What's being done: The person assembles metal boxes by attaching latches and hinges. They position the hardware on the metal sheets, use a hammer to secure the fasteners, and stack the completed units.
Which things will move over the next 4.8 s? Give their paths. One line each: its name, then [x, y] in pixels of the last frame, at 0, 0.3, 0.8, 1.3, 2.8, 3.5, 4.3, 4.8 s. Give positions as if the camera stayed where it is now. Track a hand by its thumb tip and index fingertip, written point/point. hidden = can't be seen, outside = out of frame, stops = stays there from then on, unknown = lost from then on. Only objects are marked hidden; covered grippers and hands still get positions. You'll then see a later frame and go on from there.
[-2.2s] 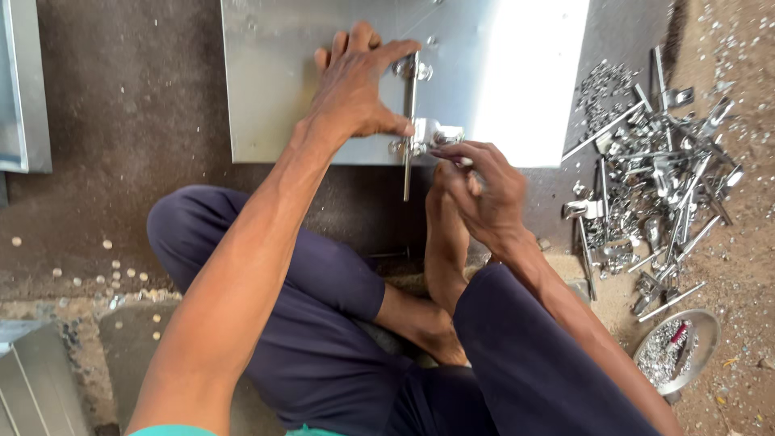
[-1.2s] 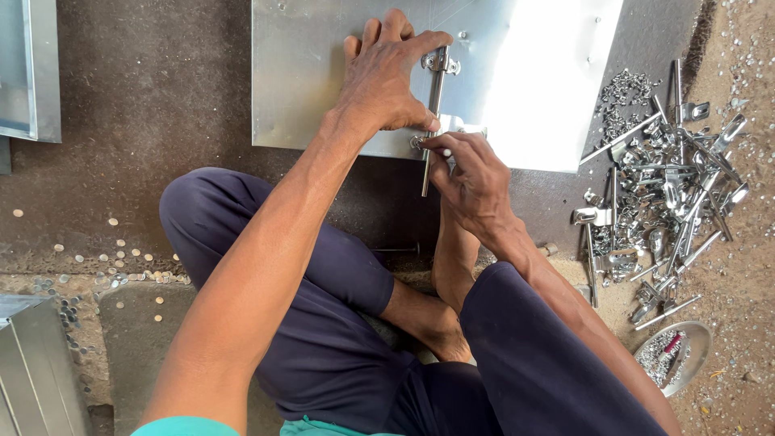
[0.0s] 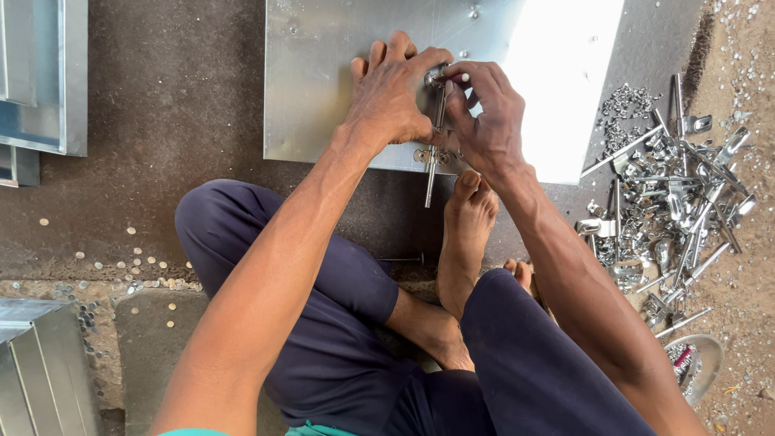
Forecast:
shallow sheet-metal box lid: [436, 73] [436, 73] [436, 73] [436, 73] [436, 73] [436, 73] [477, 101] [510, 127]
steel latch rod with hasp: [437, 136] [444, 140] [471, 137] [495, 246] stops
short maroon marker: [458, 78] [457, 76] [507, 156] [500, 172] [523, 208] [542, 190] stops
small steel guide bracket: [436, 75] [439, 75] [454, 79] [454, 79] [472, 93] hidden hidden [366, 214]
left hand: [426, 135]/[451, 63] [423, 131]/[452, 64] [447, 141]/[441, 83] [460, 160]/[461, 137] [451, 136]/[479, 87] [402, 195]/[402, 186] [383, 159]/[388, 151] [398, 256]/[402, 245]
right hand: [456, 87]/[453, 73] [453, 90]/[450, 73] [518, 155]/[500, 158] [501, 168]/[502, 158] [529, 217]/[539, 203] [557, 202]/[566, 200] [581, 173]/[579, 188] [532, 298]/[563, 295]

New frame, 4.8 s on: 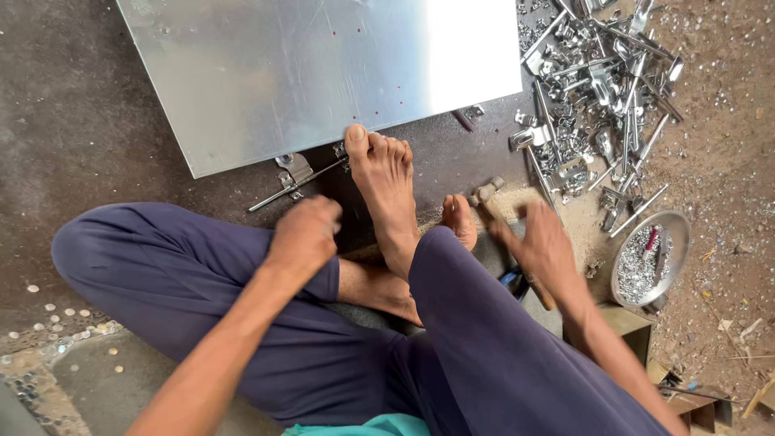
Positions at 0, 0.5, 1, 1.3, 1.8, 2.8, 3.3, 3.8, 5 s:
round-headed steel punch: hidden [365, 89] [360, 93] [365, 97] [398, 89] [427, 66] [431, 65] [425, 84] [248, 33]
wooden-handled hammer: [509, 236] [498, 193] [460, 141] [447, 153] [527, 152] [524, 153] [585, 141] [567, 154] [426, 115]
left hand: [334, 229]/[334, 217] [371, 102]/[360, 70] [368, 99]/[364, 89] [366, 94]/[362, 88] [402, 96]/[395, 85] [424, 80]/[425, 44] [428, 80]/[427, 65] [425, 98]/[427, 79] [268, 40]/[276, 37]
right hand: [491, 229]/[521, 216] [511, 256]/[515, 222] [498, 206]/[489, 207] [483, 214]/[478, 212] [541, 223]/[530, 215] [535, 218]/[528, 221] [546, 205]/[532, 203] [564, 230]/[545, 231] [451, 166]/[451, 151]

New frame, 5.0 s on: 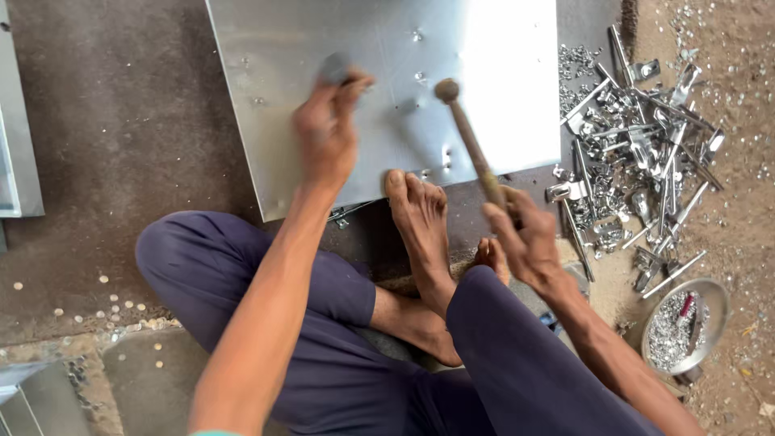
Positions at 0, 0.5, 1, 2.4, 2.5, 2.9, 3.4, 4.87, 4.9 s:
steel latch rod with hasp: [345, 212] [345, 212] [345, 212] [345, 212] [345, 212] [379, 198] [336, 218] stops
round-headed steel punch: [338, 75] [404, 74] [413, 67] [374, 177] [371, 219] hidden hidden hidden hidden
wooden-handled hammer: [476, 155] [535, 109] [600, 136] [516, 234] [517, 240] [519, 242] stops
left hand: [353, 81]/[358, 79] [410, 87]/[407, 80] [417, 84]/[415, 73] [380, 187]/[377, 194] [368, 238]/[359, 234] [377, 191]/[356, 166] [354, 235]/[360, 203] [424, 195]/[421, 176] [425, 196]/[423, 177]
right hand: [495, 204]/[495, 190] [541, 193]/[527, 182] [546, 201]/[533, 204] [539, 284]/[541, 274] [537, 284]/[542, 275] [526, 178]/[517, 161] [594, 78]/[601, 68] [436, 191]/[436, 180] [438, 192]/[438, 182]

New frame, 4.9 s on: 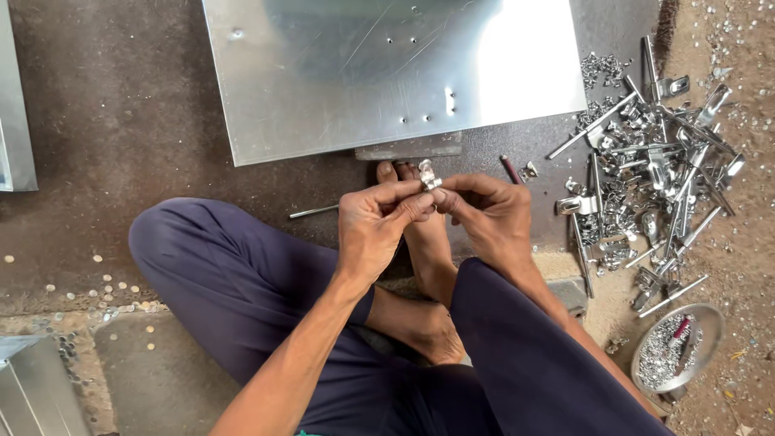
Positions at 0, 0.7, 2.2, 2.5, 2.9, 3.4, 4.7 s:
shallow sheet-metal box lid: [395, 61] [395, 61] outside [462, 34] [366, 69] outside [345, 28]
rectangular steel anvil block: [408, 148] [408, 148] [408, 148] [418, 139] [429, 129] [446, 113] hidden
left hand: [426, 198]/[425, 178] [413, 187]/[419, 169] [503, 287]/[513, 248] [360, 199]/[373, 192] [358, 162]/[374, 173] [381, 65]/[389, 68] [378, 141]/[381, 135]
right hand: [438, 195]/[440, 184] [441, 168]/[438, 159] [594, 90]/[637, 81] [469, 159]/[480, 161] [447, 153]/[428, 153] [409, 143]/[437, 99] [493, 113]/[505, 101]

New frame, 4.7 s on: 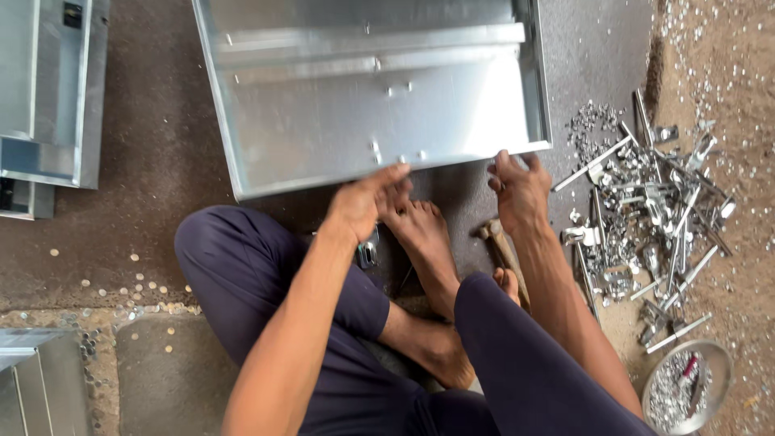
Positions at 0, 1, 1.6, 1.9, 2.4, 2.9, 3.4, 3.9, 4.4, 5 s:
shallow sheet-metal box lid: [378, 79] [389, 102] [391, 91] [390, 101] [408, 86] [443, 92] [452, 93] [461, 84] [464, 77] [464, 77]
wooden-handled hammer: [504, 251] [489, 197] [487, 205] [470, 207] [559, 102] [500, 202] [637, 270] [549, 214] [556, 265] [556, 265]
small steel latch bracket: [536, 206] [536, 206] [536, 206] [536, 206] [536, 206] [536, 206] [536, 206] hidden hidden [516, 209]
left hand: [399, 171]/[400, 167] [397, 172]/[390, 162] [399, 170]/[395, 160] [399, 180]/[388, 164] [418, 156]/[415, 159] [419, 172]/[405, 157] [413, 174]/[401, 159] [418, 177]/[401, 157] [546, 219]/[559, 216] [526, 213]/[524, 181]
right hand: [499, 154]/[509, 145] [502, 251]/[493, 240] [494, 253]/[488, 238] [484, 259]/[483, 258] [489, 161]/[518, 152] [506, 263]/[498, 279] [508, 254]/[507, 273] [506, 281]/[524, 273] [587, 227]/[589, 222] [583, 156]/[588, 153]

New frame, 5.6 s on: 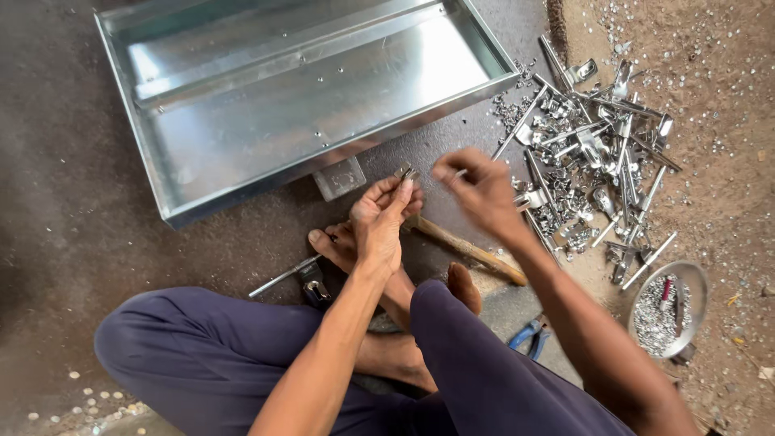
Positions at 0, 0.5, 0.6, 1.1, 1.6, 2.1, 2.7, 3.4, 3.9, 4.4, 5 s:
shallow sheet-metal box lid: [303, 79] [303, 79] [303, 79] [303, 79] [310, 72] outside [290, 6] [324, 96] [289, 108] [315, 119] [316, 116]
wooden-handled hammer: [461, 246] [461, 246] [461, 246] [461, 246] [461, 246] [461, 246] [461, 246] [461, 246] [442, 254] [424, 262] [509, 210]
small shiny latch catch: hidden hidden hidden hidden hidden outside [318, 24] hidden hidden hidden hidden
small steel latch bracket: [408, 177] [403, 179] [403, 180] [398, 188] [363, 170] outside [274, 66] hidden hidden hidden hidden
left hand: [409, 183]/[405, 179] [397, 189]/[400, 182] [396, 188]/[400, 181] [389, 193]/[390, 185] [311, 143]/[315, 101] outside [244, 45]/outside [302, 165]/[304, 159] [329, 218]/[313, 204] [324, 217]/[307, 205] [320, 214]/[300, 200]
right hand: [440, 171]/[440, 167] [474, 122]/[476, 118] [479, 117]/[478, 114] [406, 190]/[408, 175] [376, 172]/[372, 149] outside [300, 81]/[303, 63] [364, 142]/[370, 148] [409, 203]/[423, 180] [468, 292]/[466, 270] [436, 257]/[449, 259]

